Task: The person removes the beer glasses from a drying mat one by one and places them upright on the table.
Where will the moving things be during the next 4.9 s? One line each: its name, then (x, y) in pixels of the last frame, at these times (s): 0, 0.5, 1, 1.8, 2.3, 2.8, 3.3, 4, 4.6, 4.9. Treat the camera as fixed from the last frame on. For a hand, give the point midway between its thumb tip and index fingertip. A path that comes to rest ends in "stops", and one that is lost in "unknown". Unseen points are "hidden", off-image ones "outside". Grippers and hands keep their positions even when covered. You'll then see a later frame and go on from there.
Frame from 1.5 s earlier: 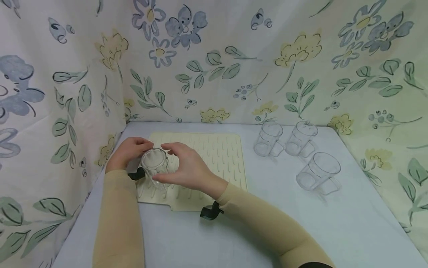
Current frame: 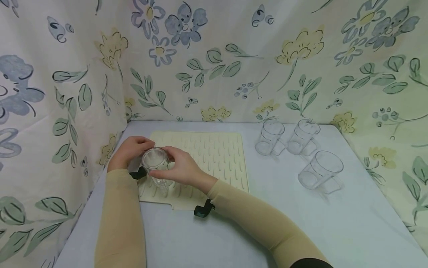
clear glass beer mug: (158, 167) (160, 165) (162, 162) (170, 159) (186, 150) (207, 143) (222, 137) (244, 132) (251, 130) (249, 131)
left hand: (152, 143) (152, 143) (152, 144) (151, 144) (152, 144) (152, 144) (152, 144) (153, 144) (150, 140) (147, 131)
right hand: (152, 164) (153, 161) (155, 159) (163, 153) (180, 145) (203, 137) (219, 131) (242, 124) (249, 122) (247, 123)

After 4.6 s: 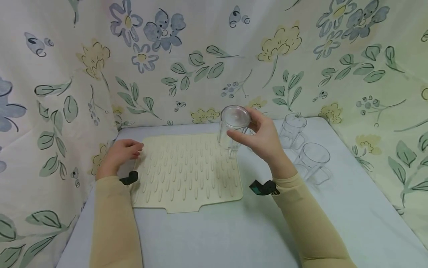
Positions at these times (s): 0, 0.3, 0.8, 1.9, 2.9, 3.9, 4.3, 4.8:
clear glass beer mug: (233, 128) (232, 129) (228, 131) (217, 139) (208, 142) (202, 144) stops
left hand: (140, 145) (136, 137) (131, 119) (179, 125) (200, 133) (206, 144) stops
right hand: (232, 120) (230, 122) (226, 125) (214, 135) (205, 141) (203, 146) stops

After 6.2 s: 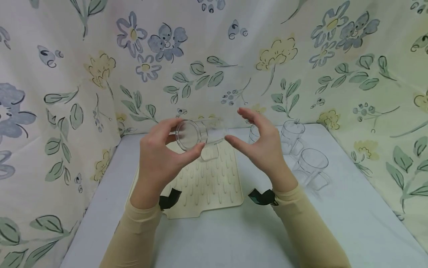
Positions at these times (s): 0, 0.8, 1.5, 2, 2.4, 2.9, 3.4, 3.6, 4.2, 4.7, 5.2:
clear glass beer mug: (200, 133) (196, 122) (203, 121) (208, 122) (210, 123) (214, 121) (217, 119) (219, 119) (223, 118) (227, 116) (239, 112)
left hand: (193, 134) (184, 126) (190, 129) (194, 131) (195, 132) (195, 131) (184, 126) (176, 123) (148, 115) (145, 119) (145, 129)
right hand: (232, 124) (237, 122) (224, 131) (224, 134) (225, 137) (231, 134) (238, 131) (240, 130) (244, 130) (248, 127) (257, 123)

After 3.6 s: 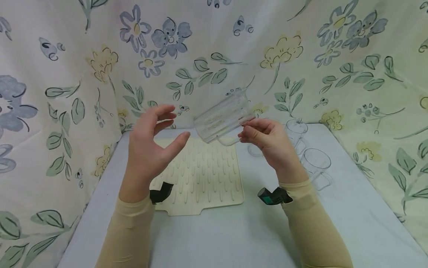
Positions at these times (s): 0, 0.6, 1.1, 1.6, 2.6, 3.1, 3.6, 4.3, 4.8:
clear glass beer mug: (223, 118) (227, 117) (231, 114) (243, 111) (253, 109) (265, 116) (285, 124) (286, 144) (282, 154)
left hand: (180, 121) (152, 112) (148, 115) (147, 125) (150, 140) (153, 146) (151, 147) stops
right hand: (244, 129) (249, 129) (252, 126) (262, 122) (273, 121) (283, 126) (303, 132) (304, 154) (296, 161)

